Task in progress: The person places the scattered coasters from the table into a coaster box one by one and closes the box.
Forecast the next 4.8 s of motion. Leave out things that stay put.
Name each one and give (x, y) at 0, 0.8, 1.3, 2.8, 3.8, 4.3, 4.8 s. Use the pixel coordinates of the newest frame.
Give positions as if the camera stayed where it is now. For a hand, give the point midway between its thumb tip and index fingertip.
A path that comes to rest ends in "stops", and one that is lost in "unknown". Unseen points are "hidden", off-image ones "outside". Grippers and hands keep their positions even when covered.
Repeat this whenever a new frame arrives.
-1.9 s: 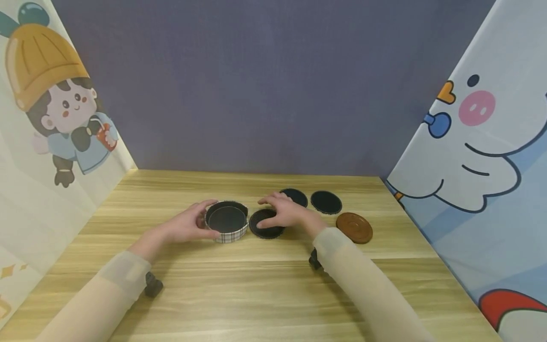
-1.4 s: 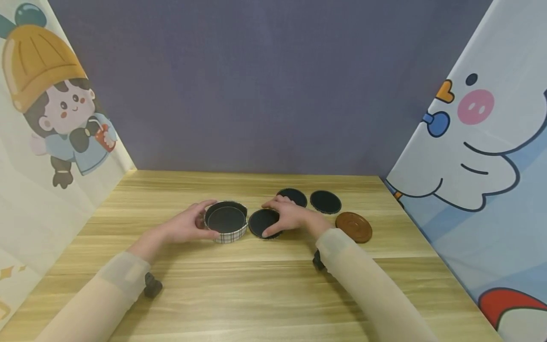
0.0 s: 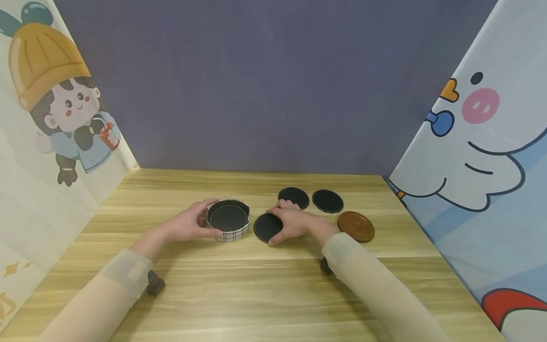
black round coaster: (270, 228) (280, 241) (286, 249) (289, 256) (285, 244) (275, 232) (267, 220)
right hand: (269, 229) (280, 242) (285, 251) (288, 258) (284, 244) (273, 231) (265, 220)

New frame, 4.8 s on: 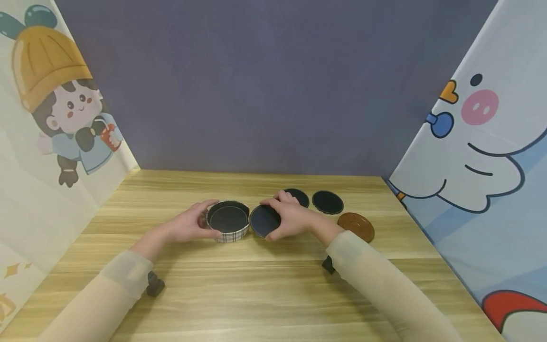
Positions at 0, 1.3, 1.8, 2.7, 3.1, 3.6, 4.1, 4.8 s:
black round coaster: (267, 221) (247, 213) (239, 213) (223, 216) (223, 216) (224, 216) stops
right hand: (265, 221) (247, 213) (238, 213) (223, 215) (223, 216) (224, 216) (224, 216) (231, 214)

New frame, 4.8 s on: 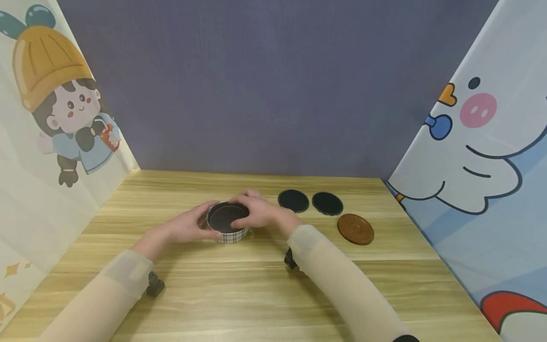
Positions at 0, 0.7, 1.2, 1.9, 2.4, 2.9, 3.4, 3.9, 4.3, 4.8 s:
black round coaster: (327, 203) (327, 203) (327, 203) (326, 203) (324, 205) (321, 213) (314, 223) (304, 235) (296, 244) (290, 251)
right hand: (231, 215) (280, 209) (318, 202) (326, 204) (323, 208) (320, 216) (312, 229) (302, 242) (295, 252) (287, 258)

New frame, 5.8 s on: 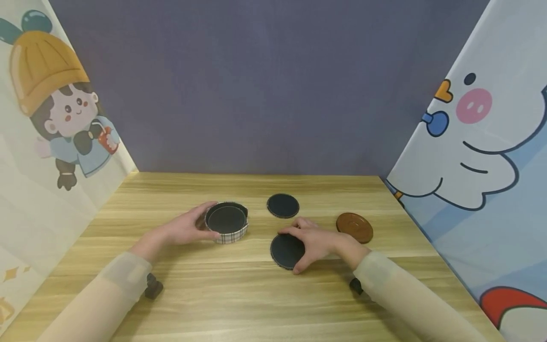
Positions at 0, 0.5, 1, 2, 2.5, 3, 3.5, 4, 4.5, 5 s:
black round coaster: (288, 251) (289, 251) (287, 245) (271, 231) (262, 221) (257, 219) (250, 217) (240, 214) (230, 213) (224, 216)
right hand: (288, 253) (288, 254) (286, 246) (270, 230) (260, 222) (256, 218) (249, 217) (241, 214) (230, 213) (224, 216)

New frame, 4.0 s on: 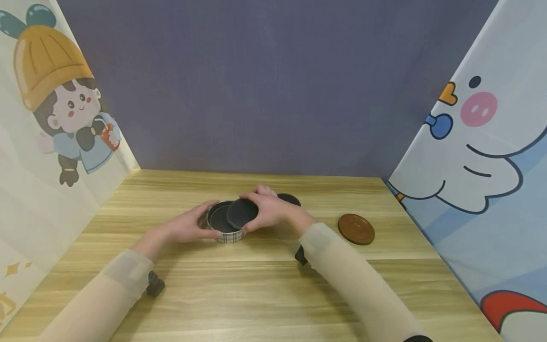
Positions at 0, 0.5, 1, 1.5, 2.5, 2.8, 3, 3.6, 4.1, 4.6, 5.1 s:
black round coaster: (243, 214) (233, 213) (226, 215) stops
right hand: (243, 214) (233, 213) (226, 215) (225, 215) (239, 210) (254, 211) (265, 212) (294, 211) (301, 208) (289, 205) (283, 203)

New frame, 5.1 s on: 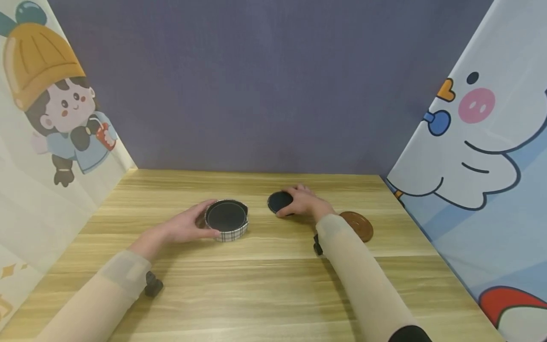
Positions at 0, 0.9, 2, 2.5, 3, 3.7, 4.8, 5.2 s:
black round coaster: (282, 203) (283, 210) (285, 228) (287, 233) (285, 238) (285, 242) (285, 240) (283, 232)
right hand: (281, 201) (280, 209) (282, 228) (282, 232) (282, 238) (283, 244) (286, 241) (284, 232)

